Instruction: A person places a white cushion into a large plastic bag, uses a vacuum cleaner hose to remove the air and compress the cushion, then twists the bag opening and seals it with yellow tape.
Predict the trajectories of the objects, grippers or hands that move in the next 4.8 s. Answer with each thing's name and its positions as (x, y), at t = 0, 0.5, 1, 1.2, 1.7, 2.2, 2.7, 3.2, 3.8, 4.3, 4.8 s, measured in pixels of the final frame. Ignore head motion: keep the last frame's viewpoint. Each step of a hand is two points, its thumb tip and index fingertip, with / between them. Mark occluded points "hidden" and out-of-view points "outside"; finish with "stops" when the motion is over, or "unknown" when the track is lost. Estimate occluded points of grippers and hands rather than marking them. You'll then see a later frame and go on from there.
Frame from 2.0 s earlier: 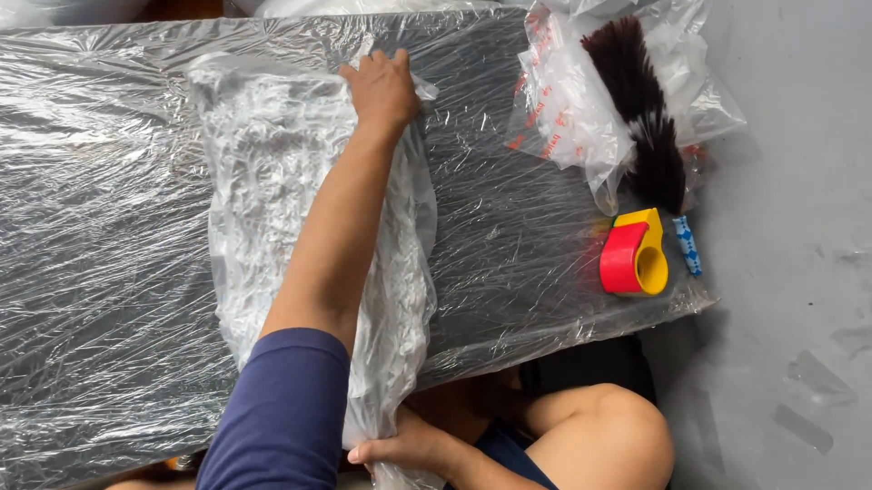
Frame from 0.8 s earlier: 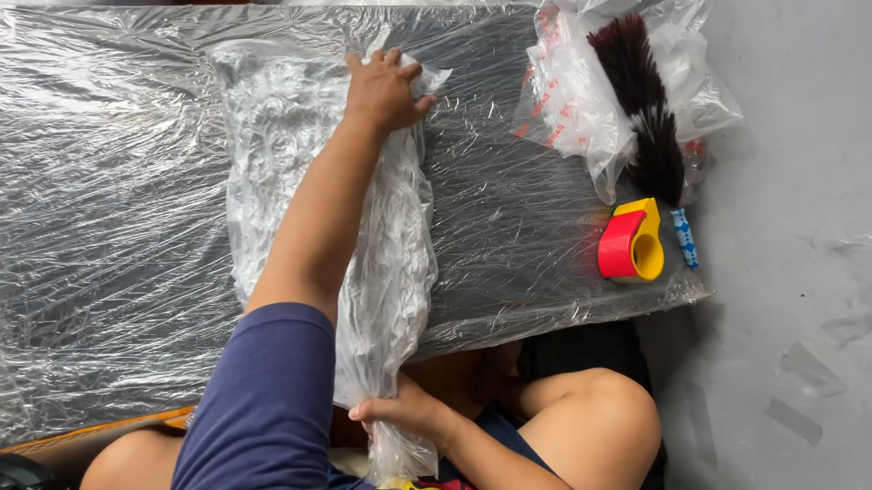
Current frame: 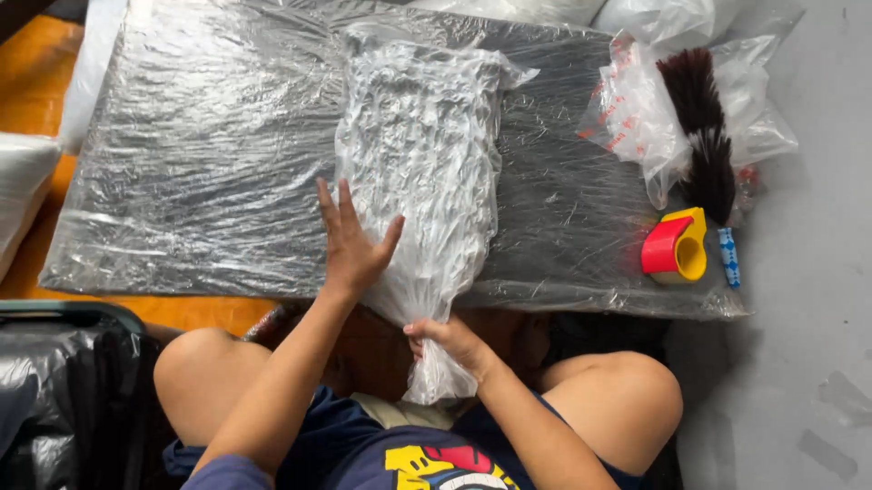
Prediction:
white cushion in clear plastic bag: (418, 184) (422, 188) (415, 184) (417, 177) (418, 174) (417, 173) (422, 171) (430, 175) (420, 165) (424, 180) (425, 178)
vacuum hose with grey nozzle: (277, 321) (382, 333) (383, 332) (388, 336) (389, 335) (398, 331) (276, 312) (319, 310) (305, 308) hidden hidden
left hand: (405, 218)/(345, 179) (409, 198)/(345, 193) (449, 208)/(374, 164) (450, 205)/(374, 156) (448, 202)/(377, 154) (447, 197)/(376, 150) (446, 194)/(372, 146) (506, 238)/(482, 185) (500, 238)/(474, 187) (450, 127)/(405, 85) (423, 82)/(380, 55)
right hand: (409, 326)/(420, 334) (406, 329)/(425, 335) (405, 329)/(425, 334) (408, 325)/(427, 333) (410, 324)/(431, 333) (412, 321)/(430, 328) (415, 325)/(412, 326) (412, 326)/(417, 327) (410, 332)/(410, 316) (414, 337)/(410, 333) (416, 333)/(408, 319)

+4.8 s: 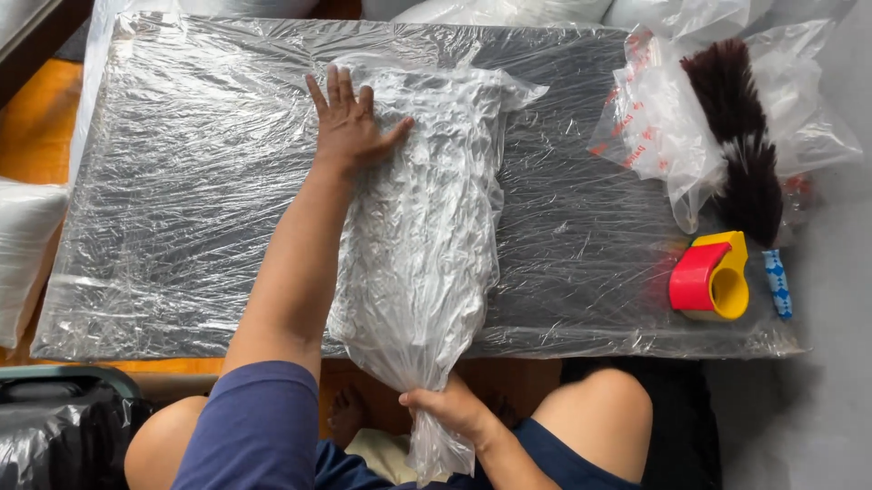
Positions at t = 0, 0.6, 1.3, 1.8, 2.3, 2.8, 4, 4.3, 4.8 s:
vacuum hose with grey nozzle: hidden hidden hidden (291, 367) (373, 390) (372, 405) (312, 383) (310, 379) (302, 372)
left hand: (410, 113)/(364, 82) (456, 104)/(423, 71) (526, 104)/(501, 81) (372, 206)/(333, 169) (385, 275)/(358, 282) (361, 307)/(345, 301) (492, 312)/(443, 234) (490, 304)/(442, 230) (483, 297)/(442, 232)
right hand: (409, 397)/(402, 377) (405, 407)/(401, 370) (402, 405)/(398, 369) (408, 397)/(402, 388) (408, 390)/(421, 393) (414, 387)/(436, 391) (411, 393)/(420, 385) (410, 397)/(419, 389) (410, 395)/(421, 396)

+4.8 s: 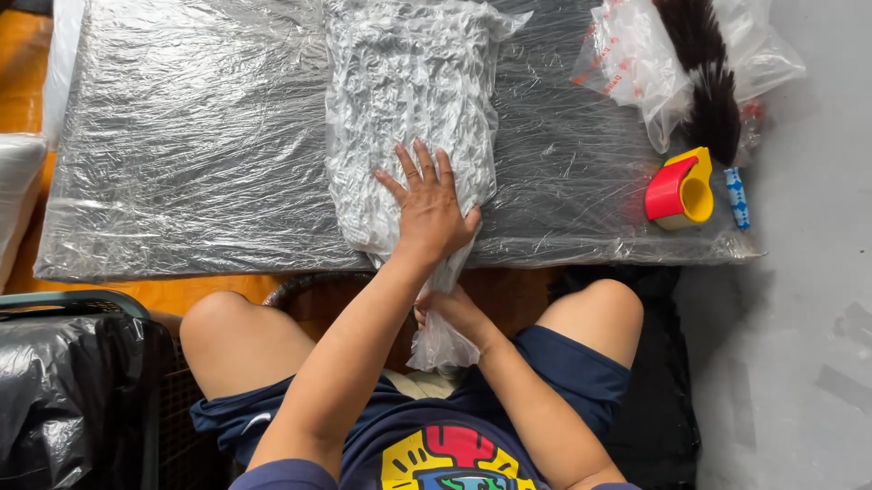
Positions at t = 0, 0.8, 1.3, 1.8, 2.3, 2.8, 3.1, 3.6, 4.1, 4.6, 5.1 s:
vacuum hose with grey nozzle: (316, 282) (321, 274) (299, 289) (395, 296) (392, 294) (397, 292) stops
left hand: (478, 211)/(438, 154) (478, 198)/(439, 154) (473, 177)/(454, 124) (470, 195)/(424, 143) (456, 194)/(418, 145) (458, 192)/(419, 141) stops
right hand: (416, 301)/(426, 302) (414, 299)/(416, 291) (411, 303)/(408, 301) (413, 304)/(429, 313) (415, 303)/(435, 310) (421, 305)/(434, 306) (422, 303)/(432, 302) (424, 302)/(429, 299) (423, 302)/(433, 299) (422, 298)/(437, 304) (423, 299)/(440, 305)

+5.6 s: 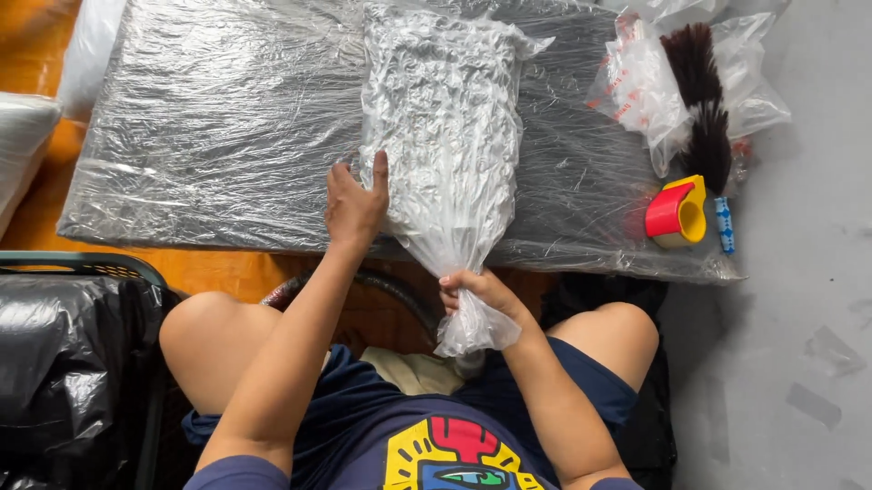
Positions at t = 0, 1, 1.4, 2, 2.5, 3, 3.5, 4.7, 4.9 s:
white cushion in clear plastic bag: (443, 139) (438, 138) (439, 138) (442, 135) (437, 136) (442, 133) (439, 126) (461, 86) (461, 92)
vacuum hose with grey nozzle: (392, 287) (365, 278) (370, 281) (369, 276) (368, 283) (371, 285) (367, 287) (464, 322) (381, 296)
left hand: (387, 157)/(353, 170) (466, 277)/(440, 264) (472, 290)/(445, 276) (484, 287)/(464, 265) (413, 289)/(444, 285) (418, 324)/(463, 360) (416, 329)/(459, 353) (464, 388)/(451, 376) (416, 328)/(420, 327)
right hand: (444, 286)/(451, 282) (432, 273)/(444, 281) (434, 261)/(440, 281) (448, 249)/(430, 255) (438, 245)/(439, 261) (441, 223)/(440, 243) (447, 193)/(435, 214) (496, 158)/(482, 187) (503, 168)/(496, 182)

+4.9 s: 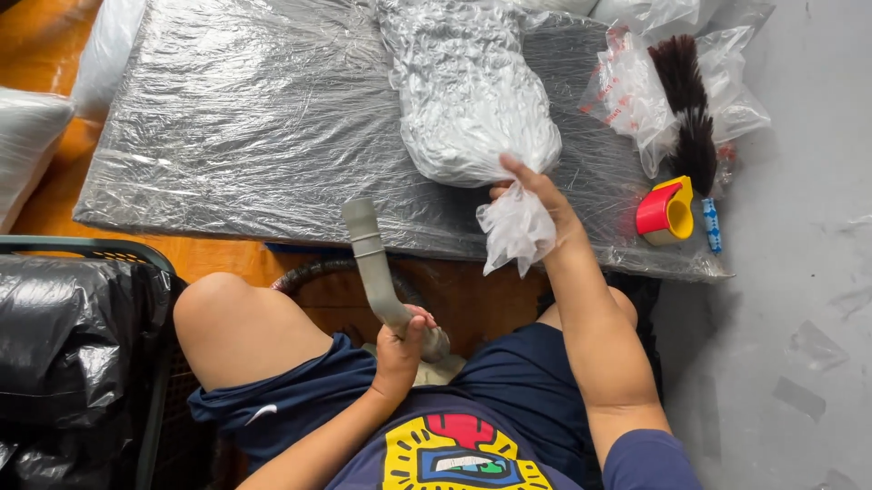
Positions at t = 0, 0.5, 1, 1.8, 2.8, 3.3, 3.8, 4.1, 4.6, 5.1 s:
white cushion in clear plastic bag: (471, 95) (470, 103) (470, 109) (486, 92) (521, 151) (489, 107) (492, 117) (490, 114) (489, 123) (484, 74)
vacuum hose with grey nozzle: (384, 293) (352, 308) (427, 288) (436, 286) stops
left hand: (421, 319)/(424, 319) (380, 323)/(397, 332) (448, 277)/(440, 305) (459, 278)/(458, 277) outside unknown
right hand: (508, 168)/(501, 182) (521, 217)/(522, 219) (510, 216)/(520, 216) (544, 216)/(556, 211) (573, 217)/(584, 204) (545, 213)/(554, 216) (546, 227)/(549, 227) (546, 220)/(546, 226) (547, 227)/(544, 235) (479, 217)/(475, 214)

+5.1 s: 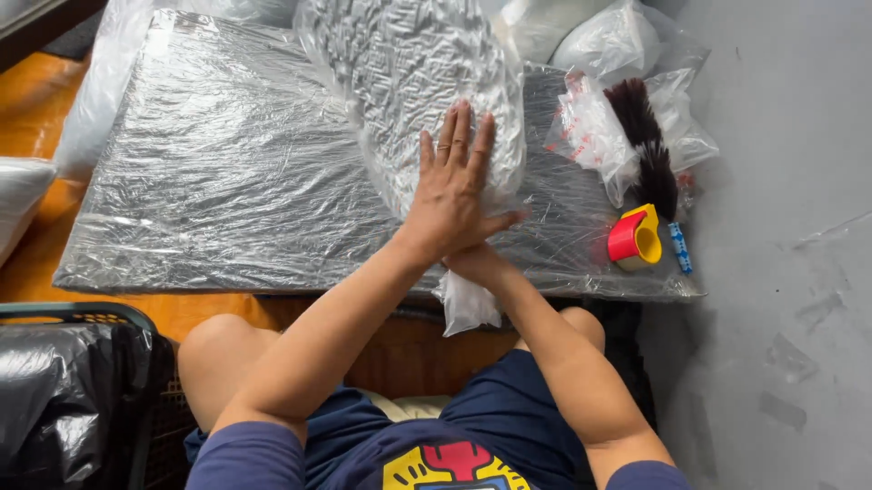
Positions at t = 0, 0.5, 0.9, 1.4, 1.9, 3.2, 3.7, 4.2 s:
white cushion in clear plastic bag: (422, 109) (429, 153) (435, 160) (432, 149) (403, 126) (407, 157) (406, 161) (437, 180)
left hand: (521, 213)/(488, 113) (483, 254)/(499, 200) (405, 197)/(364, 195) (420, 150)/(384, 158) (485, 207)/(475, 139) (440, 272)/(443, 274) (434, 278)/(428, 276) (428, 284)/(430, 280)
right hand: (432, 242)/(431, 238) (440, 289)/(451, 281) (458, 282)/(466, 264) (463, 267)/(472, 244) (451, 238)/(436, 234) (433, 290)/(448, 271) (428, 313)/(447, 273) (422, 353)/(424, 325)

